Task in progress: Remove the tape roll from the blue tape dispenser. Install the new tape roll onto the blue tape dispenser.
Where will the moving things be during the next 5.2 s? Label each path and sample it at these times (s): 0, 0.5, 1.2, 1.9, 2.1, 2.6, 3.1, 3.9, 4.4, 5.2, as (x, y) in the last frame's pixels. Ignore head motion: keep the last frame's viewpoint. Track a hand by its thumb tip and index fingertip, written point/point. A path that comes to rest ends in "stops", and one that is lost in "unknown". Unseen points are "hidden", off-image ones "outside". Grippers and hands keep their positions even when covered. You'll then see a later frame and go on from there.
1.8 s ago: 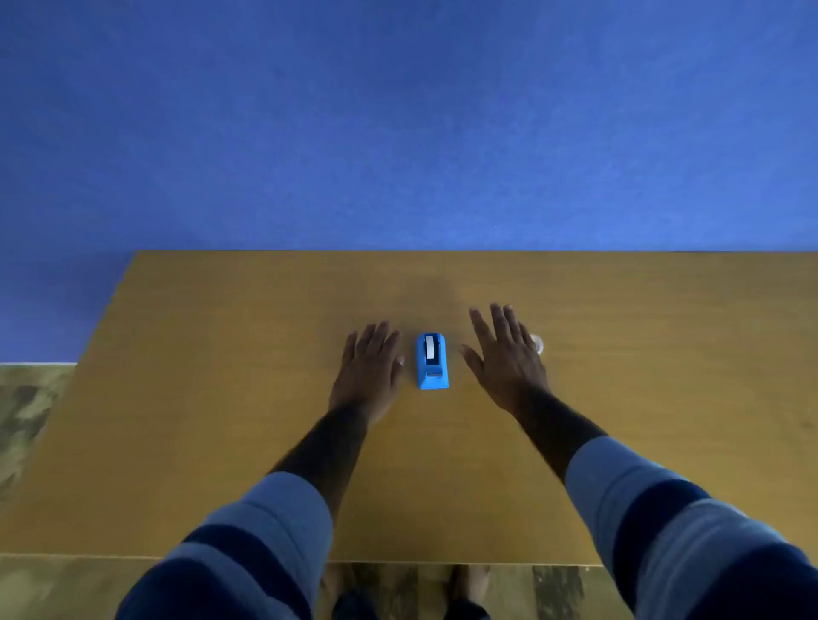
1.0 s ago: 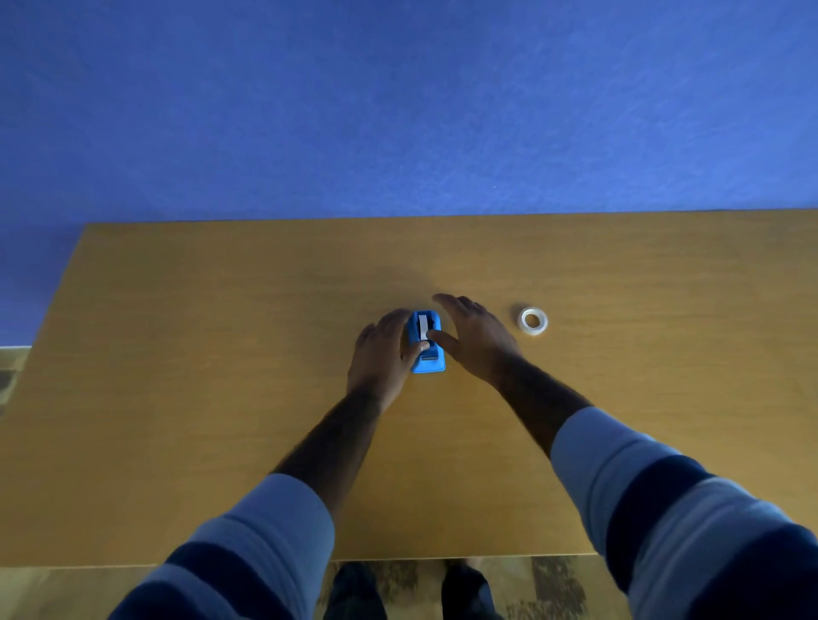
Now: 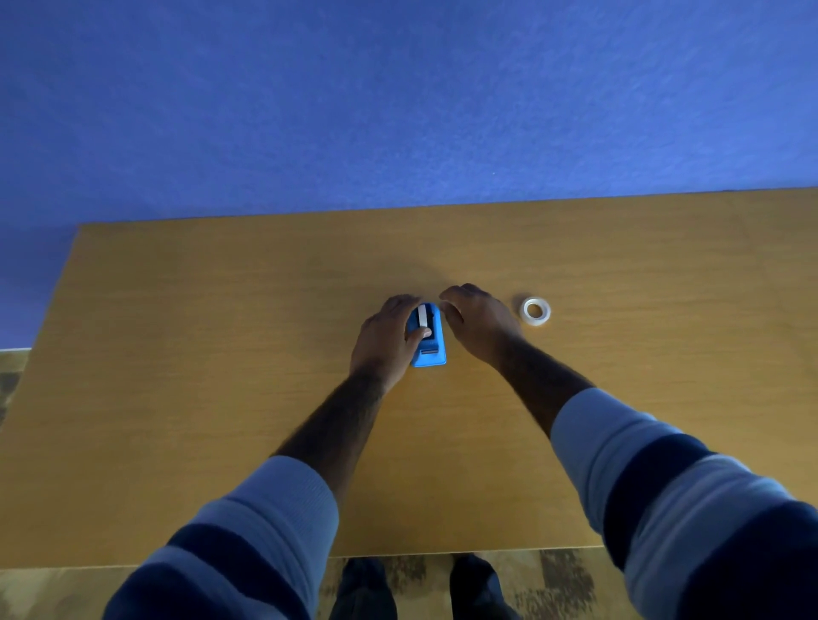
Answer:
thin white tape roll: (423, 316) (420, 308) (421, 284) (410, 257) (411, 261) (414, 254) stops
thicker translucent tape roll: (536, 311) (536, 311) (536, 311) (536, 311) (536, 311) (536, 311) (536, 311) (525, 315) (465, 285) (415, 290)
black dispenser spindle: hidden hidden (427, 285) (438, 268) (443, 269) (440, 268) (430, 273) (416, 287) (414, 293) (408, 290)
left hand: (423, 329)/(419, 297) (422, 318)/(420, 290) (423, 298)/(424, 266) (416, 271)/(411, 239) (417, 273)/(412, 244) (423, 252)/(418, 250) (428, 275)/(433, 273) (414, 290)/(415, 286) (412, 297)/(414, 293) (409, 296)/(413, 289)
right hand: (447, 305)/(444, 301) (437, 298)/(433, 296) (424, 289)/(429, 286) (441, 272)/(444, 265) (446, 272)/(449, 266) (446, 273)/(447, 267) (435, 276)/(430, 267) (531, 330)/(526, 305) (457, 297)/(463, 274) (408, 304)/(411, 281)

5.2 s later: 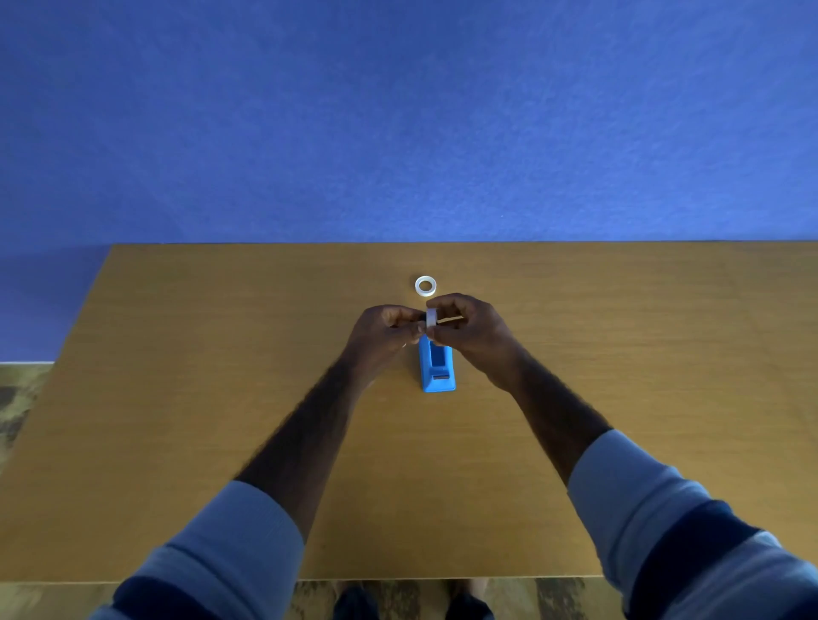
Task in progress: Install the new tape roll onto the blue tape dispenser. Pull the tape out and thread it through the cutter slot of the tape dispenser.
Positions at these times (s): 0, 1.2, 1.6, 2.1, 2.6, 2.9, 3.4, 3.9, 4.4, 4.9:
thicker translucent tape roll: (431, 318) (437, 338) (437, 342) stops
black dispenser spindle: (424, 318) (431, 338) (432, 342) stops
left hand: (425, 324)/(429, 318) (433, 345)/(426, 334) (430, 349)/(426, 338) (426, 349)/(425, 337) (432, 356)/(425, 334) (439, 358)/(429, 332) (440, 359)/(435, 334) stops
right hand: (425, 330)/(427, 310) (440, 354)/(432, 323) (439, 361)/(433, 330) (439, 361)/(432, 333) (440, 364)/(435, 330) (444, 352)/(443, 323) (440, 341)/(440, 335) (441, 335)/(441, 334) stops

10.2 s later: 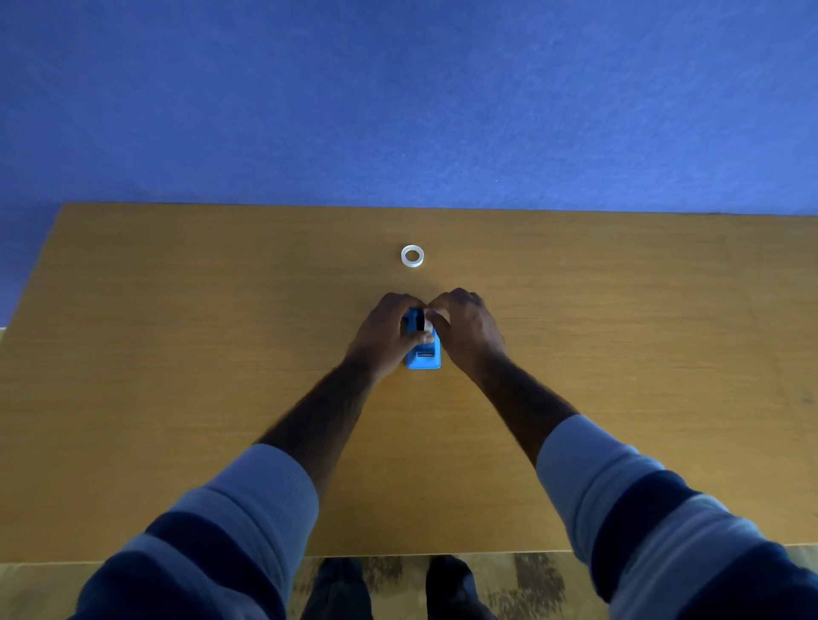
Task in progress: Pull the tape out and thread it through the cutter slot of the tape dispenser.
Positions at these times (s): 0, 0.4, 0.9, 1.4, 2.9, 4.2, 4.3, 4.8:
right hand: (433, 312)/(434, 310) (434, 304)/(435, 307) (433, 309)/(437, 309) (434, 320)/(434, 319) (435, 313)/(428, 315) (436, 306)/(429, 310) (435, 308)/(429, 312) (435, 327)/(429, 326)

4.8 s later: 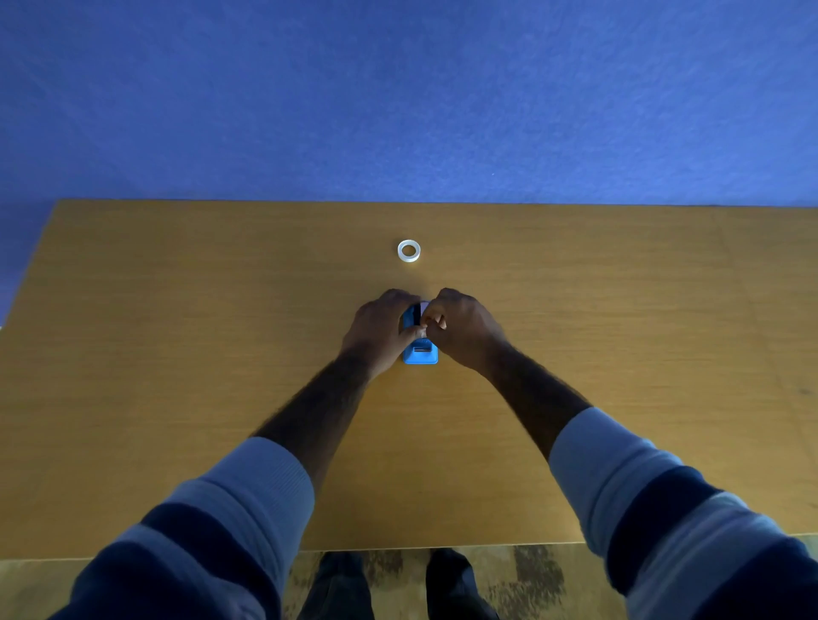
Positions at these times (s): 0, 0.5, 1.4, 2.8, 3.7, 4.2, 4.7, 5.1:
right hand: (432, 322)/(425, 321) (430, 314)/(429, 308) (429, 297)/(432, 302) (431, 300)/(431, 304) (425, 299)/(430, 303) (432, 304)/(430, 307) stops

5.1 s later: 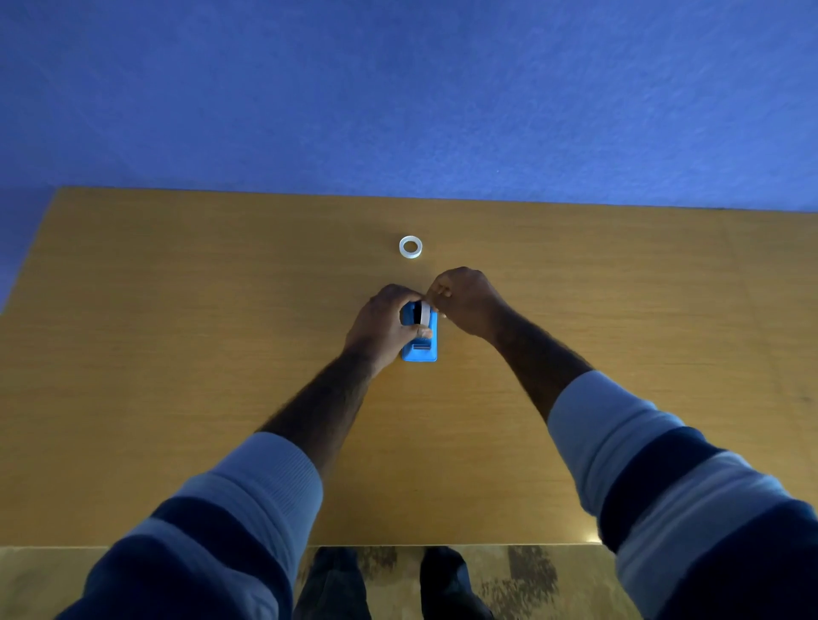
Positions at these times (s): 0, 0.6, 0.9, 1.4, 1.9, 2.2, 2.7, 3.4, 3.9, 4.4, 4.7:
left hand: (427, 335)/(421, 307) (425, 333)/(419, 306) (425, 334)/(421, 307) (425, 334)/(419, 305) (425, 333)/(418, 306) (425, 333)/(418, 305) (425, 332)/(419, 304) (422, 364)/(425, 298) stops
right hand: (434, 299)/(430, 301) (426, 304)/(429, 299) (421, 309)/(427, 298) (430, 298)/(431, 299) (424, 296)/(424, 293) (429, 291)/(429, 296) (427, 297)/(425, 295) (423, 318)/(426, 310) (435, 333)/(431, 326) (449, 327)/(443, 344) (427, 314)/(425, 335)

